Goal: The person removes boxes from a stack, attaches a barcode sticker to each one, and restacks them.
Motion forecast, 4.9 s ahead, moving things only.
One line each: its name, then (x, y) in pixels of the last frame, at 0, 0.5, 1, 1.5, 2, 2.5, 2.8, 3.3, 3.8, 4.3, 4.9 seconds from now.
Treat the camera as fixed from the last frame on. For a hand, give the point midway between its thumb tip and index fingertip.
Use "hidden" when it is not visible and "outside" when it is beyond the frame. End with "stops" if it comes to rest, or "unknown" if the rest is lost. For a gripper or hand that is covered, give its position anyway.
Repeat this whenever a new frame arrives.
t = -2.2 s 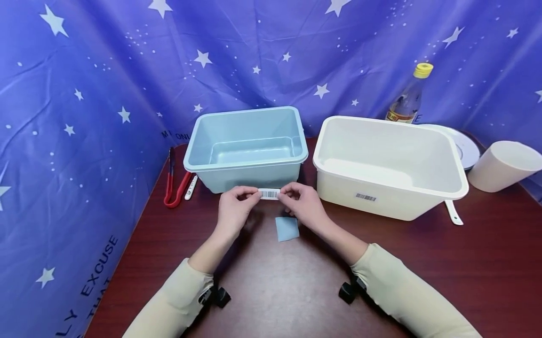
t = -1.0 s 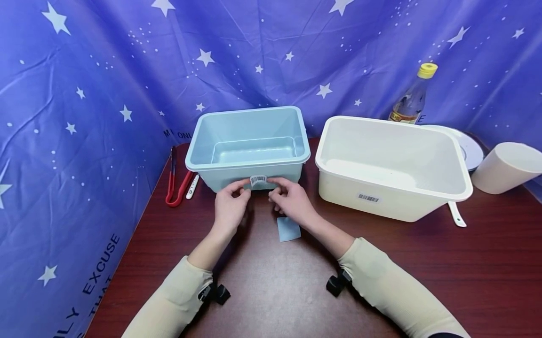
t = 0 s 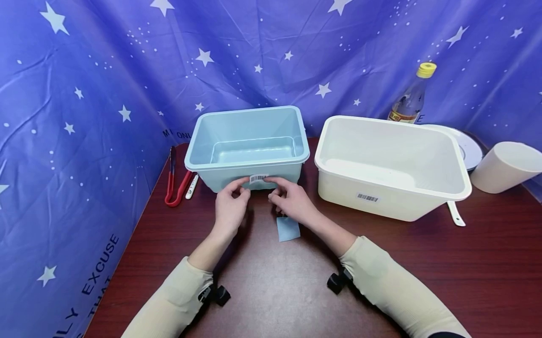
left hand: (252, 185) (252, 185) (250, 184) (254, 186) (257, 187) (288, 183) (310, 175) (325, 168) (327, 168) (331, 172) (340, 170)
right hand: (270, 189) (269, 188) (269, 189) (271, 189) (283, 192) (315, 197) (342, 198) (398, 198) (505, 182) (466, 176) (468, 182)

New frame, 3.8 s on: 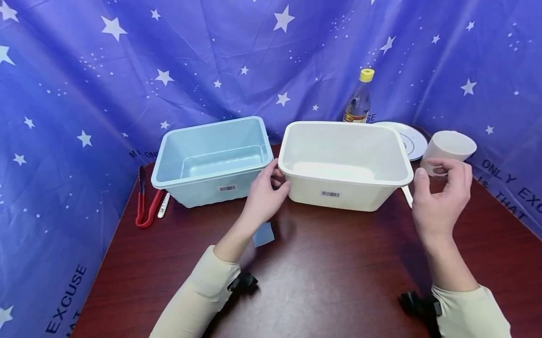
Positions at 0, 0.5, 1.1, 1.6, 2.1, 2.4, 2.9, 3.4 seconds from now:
white plastic box: (344, 165) (345, 166) (351, 169) (351, 169) (358, 162) (364, 157) (364, 138) (334, 119)
left hand: (287, 170) (291, 173) (298, 170) (301, 169) (305, 164) (312, 154) (311, 132) (275, 111)
right hand: (430, 165) (405, 164) (408, 169) (403, 171) (412, 165) (421, 159) (430, 135) (398, 109)

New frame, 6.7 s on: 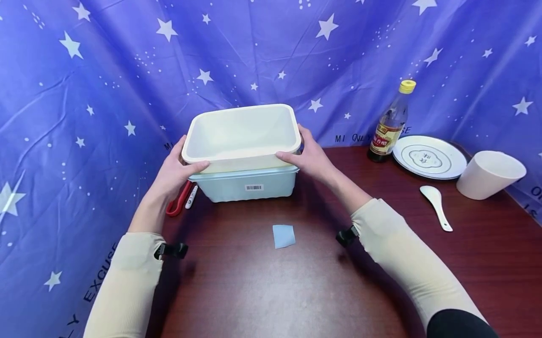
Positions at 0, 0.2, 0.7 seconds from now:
right hand: (291, 137) (289, 142) (287, 148)

